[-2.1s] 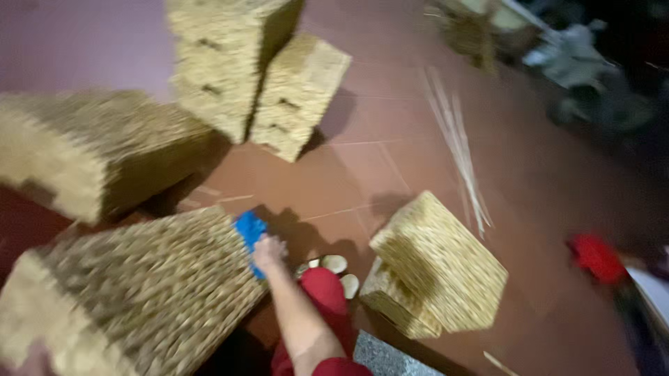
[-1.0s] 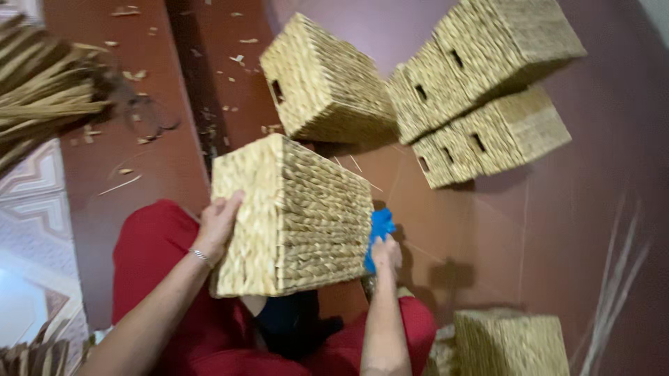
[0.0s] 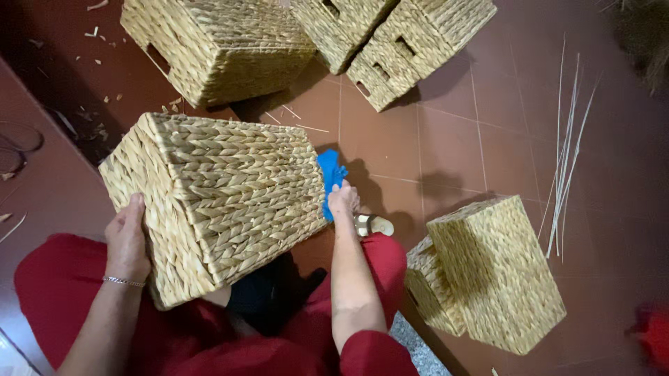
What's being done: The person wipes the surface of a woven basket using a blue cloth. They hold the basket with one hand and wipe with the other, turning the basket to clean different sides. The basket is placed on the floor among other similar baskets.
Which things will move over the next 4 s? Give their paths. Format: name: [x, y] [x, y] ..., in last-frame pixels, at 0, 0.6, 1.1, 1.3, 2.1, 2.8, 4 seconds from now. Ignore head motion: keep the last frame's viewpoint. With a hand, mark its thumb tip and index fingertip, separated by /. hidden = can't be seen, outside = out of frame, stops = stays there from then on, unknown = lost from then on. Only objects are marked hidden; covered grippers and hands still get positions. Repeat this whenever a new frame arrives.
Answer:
woven rectangular basket: [212, 204] [213, 213] [210, 207] [213, 209] [217, 194] [217, 195] [269, 178]
blue cloth: [331, 178] [180, 131] [331, 180] [297, 192] [340, 188] [297, 180] [264, 206]
left hand: [137, 197]/[153, 201] [138, 202]/[153, 208] [141, 200]/[155, 207] [142, 200]/[157, 207] [153, 201]/[142, 199] [129, 170]/[147, 182] [223, 158]/[237, 158]
right hand: [329, 181]/[338, 174] [208, 147]/[204, 125] [324, 180]/[333, 177] [289, 199]/[296, 189] [337, 188]/[348, 181] [302, 188]/[309, 173] [286, 239]/[279, 209]

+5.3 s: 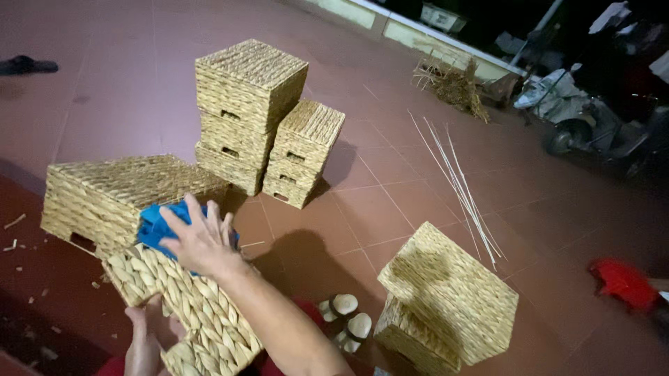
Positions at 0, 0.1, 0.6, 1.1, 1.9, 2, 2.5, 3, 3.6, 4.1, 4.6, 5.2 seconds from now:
woven rectangular basket: [188, 308] [189, 305] [209, 285] [181, 304] [194, 305] [189, 305] [210, 282] [220, 305] [220, 309] [214, 294] [222, 310] [202, 279]
blue cloth: [172, 227] [174, 228] [209, 322] [184, 223] [199, 223] [199, 227] [231, 332] [182, 251] [229, 255] [258, 295] [235, 232] [225, 321]
left hand: [129, 308]/[172, 287] [131, 302]/[174, 283] [148, 306]/[183, 289] [124, 297]/[170, 285] [145, 295]/[191, 283] [144, 295]/[189, 283] [142, 303]/[191, 286] [150, 311]/[185, 293] [176, 301]/[184, 287] [169, 282]/[184, 282] [187, 309]/[182, 292] [153, 275]/[165, 272]
right hand: [167, 246]/[163, 212] [169, 264]/[167, 227] [229, 356]/[215, 345] [185, 246]/[181, 219] [212, 258]/[196, 226] [209, 251]/[195, 222] [247, 365]/[238, 351] [201, 290]/[180, 270] [262, 272]/[242, 256] [277, 327]/[258, 306] [258, 252]/[243, 234] [258, 352]/[233, 336]

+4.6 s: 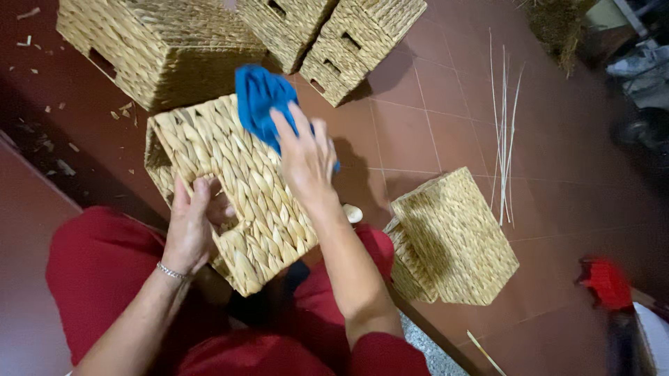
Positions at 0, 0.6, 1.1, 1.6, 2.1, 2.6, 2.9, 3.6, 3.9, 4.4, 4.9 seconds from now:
woven rectangular basket: [235, 188] [219, 147] [248, 201] [267, 219] [254, 173] [262, 173] [262, 179] [287, 191] [257, 171] [242, 180] [246, 166]
blue cloth: [268, 107] [238, 203] [286, 113] [337, 159] [339, 211] [277, 214] [278, 169] [300, 182] [240, 178] [265, 110] [199, 208]
left hand: [199, 176]/[196, 155] [166, 125]/[180, 125] [218, 201]/[219, 177] [218, 167]/[235, 165] [241, 219]/[254, 212] [252, 221]/[269, 216] [286, 248]/[284, 234] [271, 223]/[267, 217] [219, 205]/[226, 200] [182, 200]/[195, 211] [178, 199]/[187, 219]
right hand: [287, 140]/[276, 113] [266, 243]/[244, 221] [304, 126]/[304, 103] [348, 175]/[353, 157] [341, 214]/[344, 199] [285, 252]/[278, 222] [286, 191]/[279, 173] [300, 199]/[300, 180] [246, 222]/[240, 193] [260, 122]/[261, 104] [217, 238]/[200, 218]

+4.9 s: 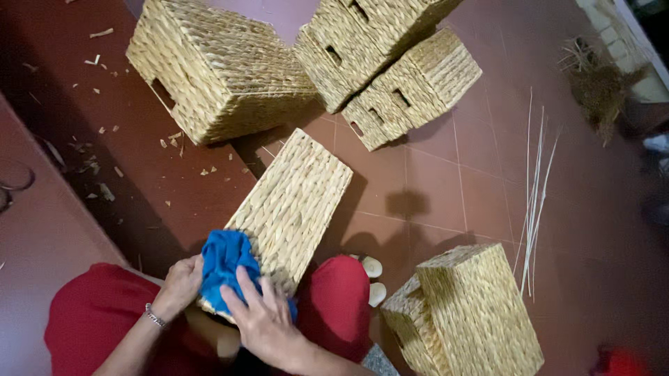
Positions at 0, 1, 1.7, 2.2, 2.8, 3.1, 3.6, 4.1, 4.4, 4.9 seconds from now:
woven rectangular basket: [280, 219] [280, 223] [280, 231] [272, 232] [274, 229] [270, 228] [276, 228] [272, 233] [278, 224] [272, 233]
blue cloth: [230, 268] [244, 265] [258, 229] [321, 174] [293, 211] [311, 198] [255, 247] [301, 170] [223, 267] [322, 157]
left hand: [209, 247]/[213, 265] [218, 240]/[217, 244] [215, 246]/[214, 251] [206, 250]/[209, 259] [205, 252]/[205, 259] [198, 252]/[207, 260] [201, 256]/[210, 264] [205, 257]/[217, 264] [197, 253]/[215, 263] [206, 259]/[215, 273]
right hand: [242, 304]/[230, 281] [255, 307]/[240, 283] [278, 252]/[261, 234] [319, 206]/[313, 179] [316, 234]/[301, 220] [318, 234]/[307, 208] [290, 252]/[265, 246] [308, 206]/[295, 181] [254, 294]/[226, 279] [323, 182]/[322, 155]

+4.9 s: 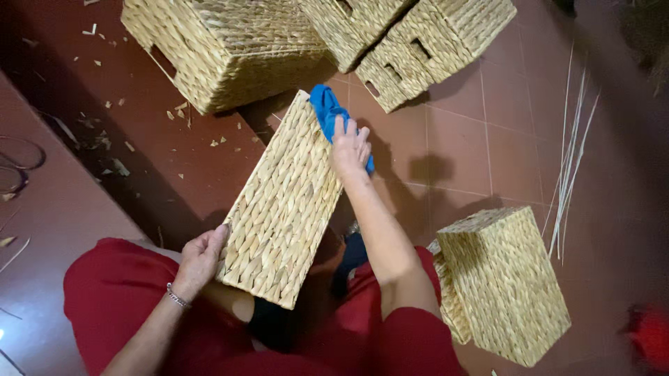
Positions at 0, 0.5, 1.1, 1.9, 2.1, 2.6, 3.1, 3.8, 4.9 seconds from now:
woven rectangular basket: [284, 201] [293, 186] [277, 199] [272, 203] [275, 197] [278, 201] [287, 197] [287, 200] [289, 193]
blue cloth: [331, 117] [240, 262] [290, 192] [310, 173] [254, 256] [321, 154] [232, 243] [296, 154] [252, 237]
left hand: [221, 228]/[231, 242] [214, 225]/[227, 240] [203, 224]/[204, 252] [203, 219]/[209, 230] [205, 219]/[217, 228] [212, 218]/[219, 229] [203, 210]/[222, 232] [216, 209]/[233, 228] [203, 206]/[228, 224]
right hand: [334, 145]/[331, 115] [277, 282]/[251, 271] [302, 237]/[287, 211] [319, 211]/[300, 183] [278, 289]/[262, 268] [333, 179]/[322, 152] [263, 270]/[241, 255] [310, 187]/[291, 165] [289, 261]/[263, 252]

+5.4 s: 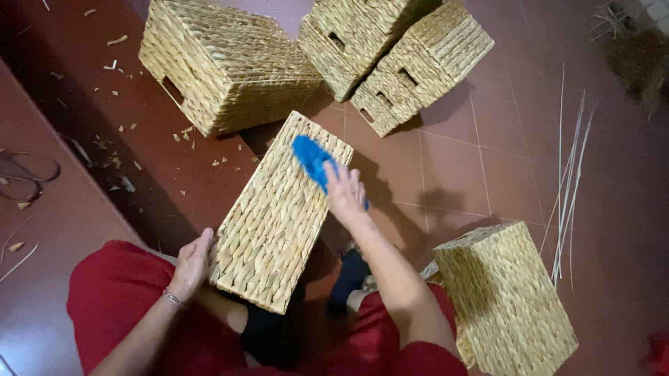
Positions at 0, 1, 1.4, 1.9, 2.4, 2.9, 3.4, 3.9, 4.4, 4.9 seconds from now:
woven rectangular basket: [280, 214] [281, 214] [281, 212] [278, 214] [278, 207] [272, 215] [275, 214] [287, 222] [315, 172] [294, 182]
blue cloth: [316, 163] [318, 148] [251, 231] [303, 171] [233, 259] [313, 169] [269, 230] [319, 186] [413, 107] [343, 191]
left hand: [210, 226]/[226, 234] [212, 234]/[226, 241] [209, 232]/[224, 244] [207, 237]/[220, 249] [187, 229]/[215, 248] [204, 234]/[217, 246] [257, 157]/[264, 174] [291, 153]/[288, 168] [268, 143]/[265, 168] [239, 155]/[258, 162]
right hand: [329, 189]/[320, 163] [328, 171]/[324, 139] [275, 256]/[267, 253] [325, 196]/[316, 170] [269, 281]/[247, 276] [327, 193]/[319, 167] [304, 257]/[279, 241] [343, 206]/[334, 182] [405, 138]/[427, 115] [357, 214]/[355, 184]

